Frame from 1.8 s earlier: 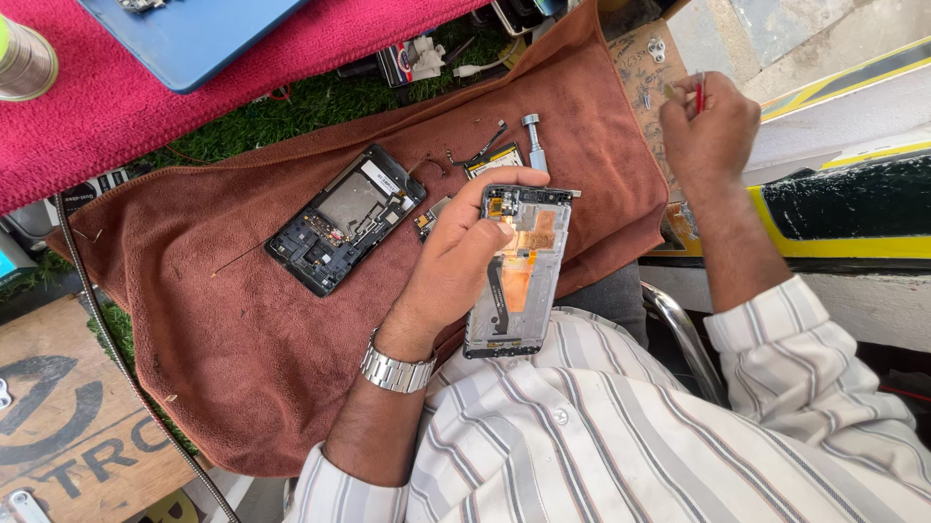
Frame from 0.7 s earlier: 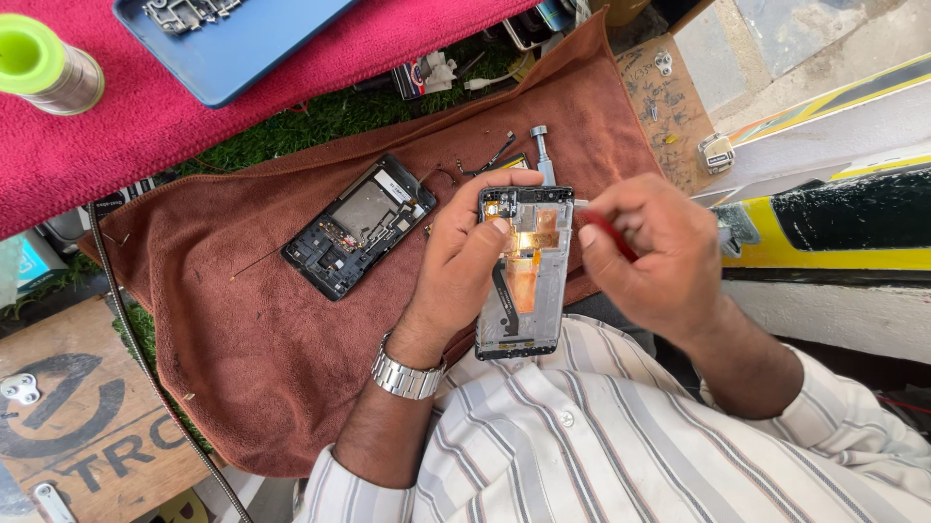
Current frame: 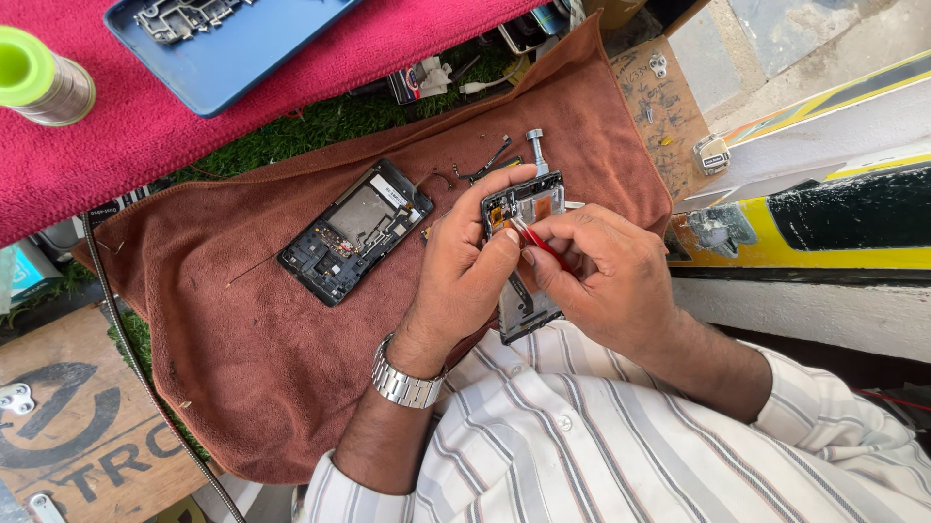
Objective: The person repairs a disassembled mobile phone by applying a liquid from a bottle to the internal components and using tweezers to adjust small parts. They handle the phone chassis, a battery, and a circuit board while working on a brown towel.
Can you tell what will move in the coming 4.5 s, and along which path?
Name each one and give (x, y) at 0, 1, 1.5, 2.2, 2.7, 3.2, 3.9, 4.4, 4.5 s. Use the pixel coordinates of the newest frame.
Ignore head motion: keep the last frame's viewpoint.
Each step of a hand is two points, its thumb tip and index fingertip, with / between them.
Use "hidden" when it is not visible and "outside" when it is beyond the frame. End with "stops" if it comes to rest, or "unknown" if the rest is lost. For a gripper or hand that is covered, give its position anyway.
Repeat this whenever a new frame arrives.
phone display frame with copper foil: (525, 254) (488, 245) (475, 253) (522, 269) (464, 246) (464, 246) (464, 246) (488, 250) (488, 249)
red tweezers: (541, 244) (614, 139) (625, 176) stops
translucent squeeze bottle with yellow nozzle: hidden hidden hidden (672, 124) (572, 334) (552, 300) (561, 251) stops
long translucent nozzle cap: hidden hidden hidden (774, 111) (572, 249) (155, 202) hidden hidden hidden
left hand: (509, 231)/(529, 172) (470, 206)/(468, 160) (478, 216)/(455, 167) (543, 229)/(534, 184) (561, 295)/(558, 284) (174, 253)/(207, 215) (397, 216)/(377, 226) (466, 243)/(435, 201) (476, 241)/(456, 200)
right hand: (533, 252)/(537, 232) (607, 141)/(615, 136) outside (683, 130)/(706, 102) (612, 346)/(525, 305) (547, 339)/(522, 296) (544, 283)/(554, 229) (555, 280)/(558, 228) (552, 281)/(550, 228)

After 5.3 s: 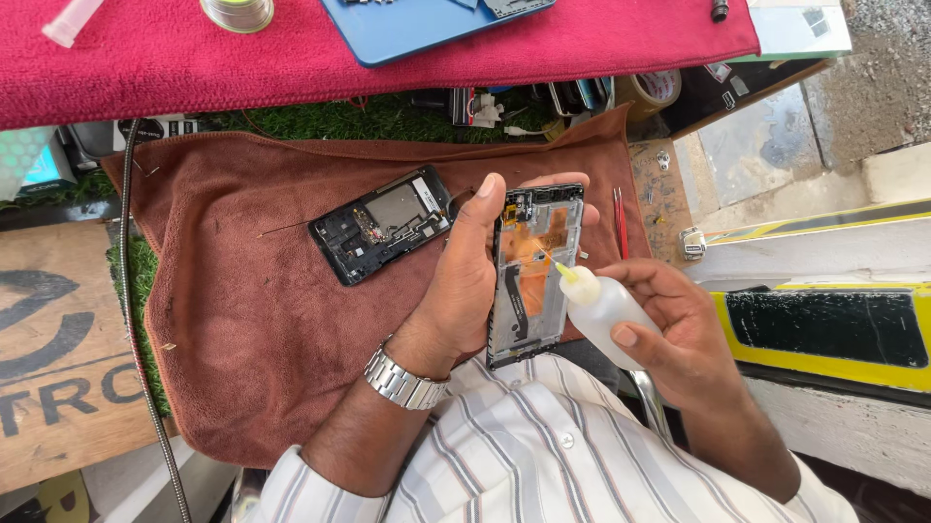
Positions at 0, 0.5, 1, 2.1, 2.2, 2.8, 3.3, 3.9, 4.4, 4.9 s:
phone display frame with copper foil: (534, 273) (538, 270) (540, 258) (526, 250) (525, 249) (520, 243) (511, 243) (522, 247) stops
translucent squeeze bottle with yellow nozzle: (608, 315) (602, 311) (600, 323) (584, 323) (583, 321) stops
left hand: (487, 177)/(576, 180) (505, 186)/(584, 183) (498, 197)/(573, 172) (460, 174)/(544, 164) (463, 174)/(541, 163) (472, 183)/(531, 164) (454, 178)/(516, 156) (475, 187)/(536, 164) stops
right hand: (618, 325)/(601, 274) (614, 314)/(597, 272) (628, 305)/(589, 280) (600, 318)/(584, 271) (598, 314)/(582, 270) (591, 314)/(578, 266) (575, 325)/(572, 269) stops

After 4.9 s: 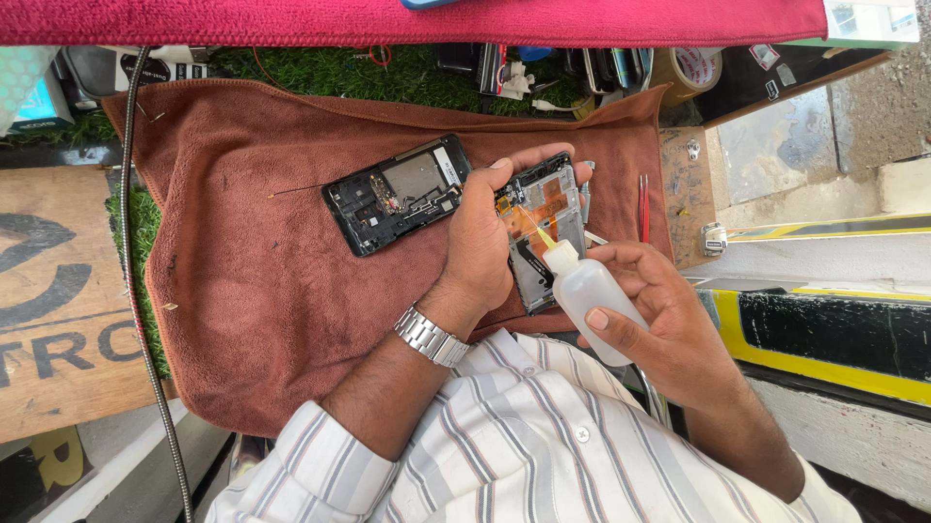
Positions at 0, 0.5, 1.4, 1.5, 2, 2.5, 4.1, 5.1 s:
phone display frame with copper foil: (541, 230) (541, 231) (545, 246) (545, 247) (538, 244) (542, 276) (540, 269) (566, 247)
translucent squeeze bottle with yellow nozzle: (598, 308) (591, 308) (608, 307) (608, 306) (603, 307) (654, 302) (616, 300) hidden
left hand: (503, 163)/(565, 149) (496, 166)/(561, 149) (511, 173)/(576, 164) (512, 174)/(576, 165) (497, 168)/(549, 158) (466, 142)/(561, 178) (476, 144)/(578, 185) (484, 117)/(596, 154)
right hand: (595, 312)/(591, 260) (587, 314)/(587, 261) (595, 324)/(602, 263) (596, 323)/(600, 262) (597, 316)/(599, 255) (656, 317)/(650, 247) (611, 313)/(608, 257) unknown

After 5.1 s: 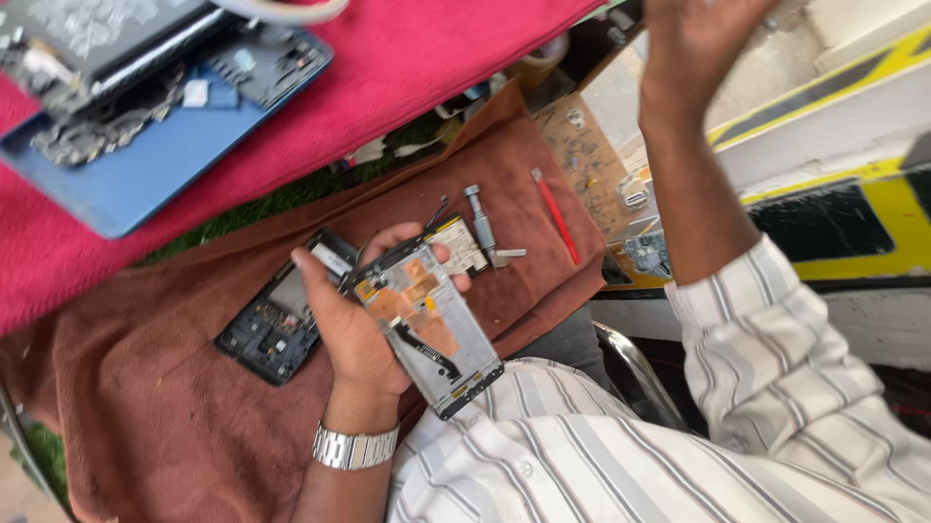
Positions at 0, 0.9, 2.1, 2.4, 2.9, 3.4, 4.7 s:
phone display frame with copper foil: (426, 328) (418, 348) (423, 350) stops
red tweezers: (556, 216) (484, 312) (445, 327) (441, 334) (439, 341) (443, 346) (423, 352)
left hand: (290, 255)/(413, 232) (284, 292)/(410, 241) (305, 300)/(429, 254) (308, 299)/(430, 254) (312, 292)/(431, 257) (313, 286)/(434, 259) (318, 283)/(430, 253)

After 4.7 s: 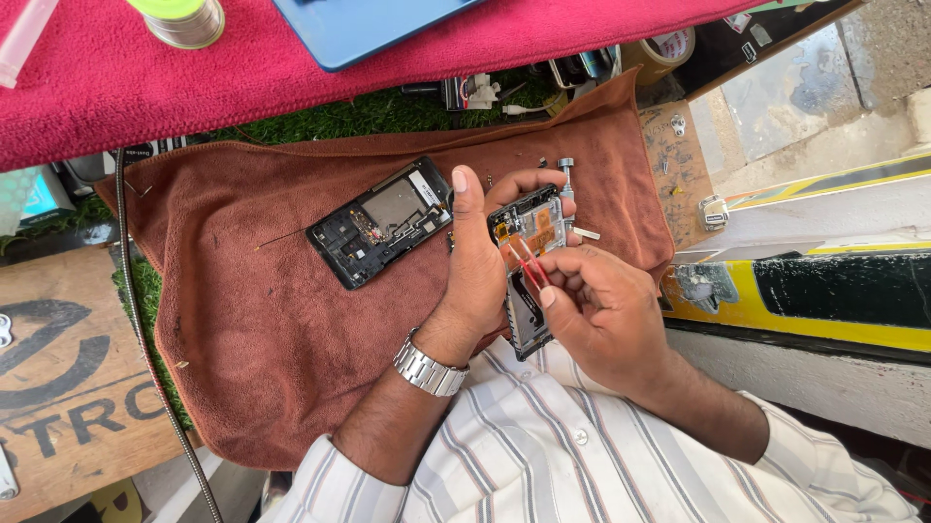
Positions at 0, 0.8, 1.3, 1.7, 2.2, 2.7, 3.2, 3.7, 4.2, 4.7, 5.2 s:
phone display frame with copper foil: (529, 269) (534, 271) (534, 267) (534, 260) (531, 285) (520, 262) (485, 277) (488, 284) (472, 296) stops
red tweezers: (531, 270) (573, 245) (584, 243) (589, 250) (613, 264) (640, 194) (627, 216) stops
small flat metal blade: (585, 232) (585, 232) (585, 232) (585, 232) (585, 232) (585, 232) (588, 244) (528, 247) (485, 256) (478, 253) (477, 252)
left hand: (452, 173)/(558, 182) (480, 186)/(565, 191) (492, 191)/(568, 193) (498, 195)/(562, 189) (471, 176)/(562, 194) (480, 176)/(523, 194) (493, 204)/(485, 215) (470, 240)/(471, 225) (465, 243)/(459, 238) stops
right hand: (548, 289)/(539, 267) (543, 260)/(547, 263) (551, 260)/(553, 256) (543, 258)/(545, 257) (613, 236)/(579, 233) (640, 205)/(646, 192) (588, 249)/(599, 244) (535, 260)/(533, 243) (495, 258)/(493, 246) (489, 254)/(484, 242) (490, 256)/(481, 246)

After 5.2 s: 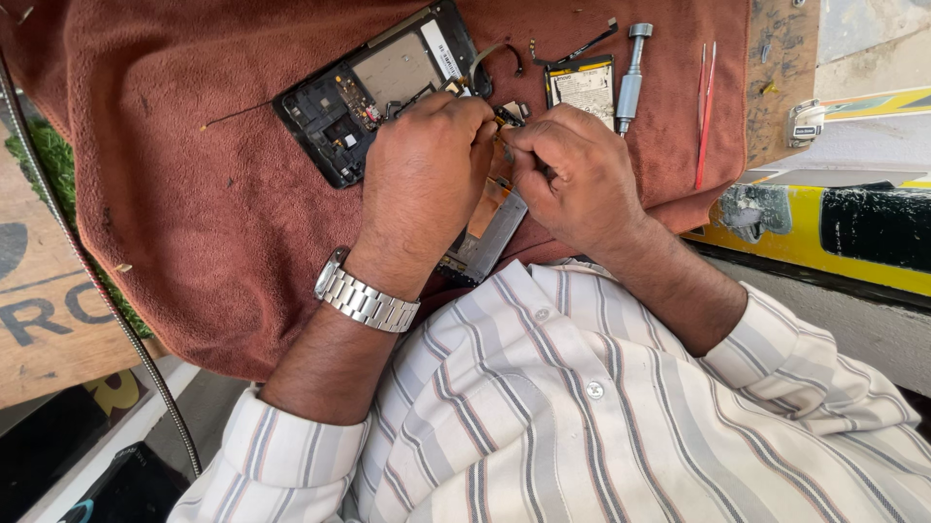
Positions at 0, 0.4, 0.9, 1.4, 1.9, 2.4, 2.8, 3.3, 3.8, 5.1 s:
phone display frame with copper foil: (490, 212) (488, 216) (489, 217) (489, 219) (490, 217) (503, 198) (512, 193) (523, 198) (521, 202) (510, 203)
small flat metal blade: (506, 148) (504, 151) (507, 152) (507, 155) (508, 158) (541, 136) (605, 125) (683, 112) stops
left hand: (490, 125)/(481, 126) (481, 132)/(472, 134) (478, 137)/(472, 133) (477, 139)/(472, 135) (477, 139)/(471, 135) (478, 138)/(473, 138) (500, 130)/(490, 129) (520, 137)/(514, 107) (522, 135)/(509, 128) (507, 144)/(538, 115)
right hand: (523, 155)/(514, 141) (522, 152)/(514, 140) (523, 151)/(517, 142) (525, 151)/(521, 144) (526, 156)/(524, 146) (561, 137)/(555, 128) (655, 122)/(665, 97) (548, 169)/(559, 135) (538, 173)/(556, 143) (535, 173)/(551, 144)

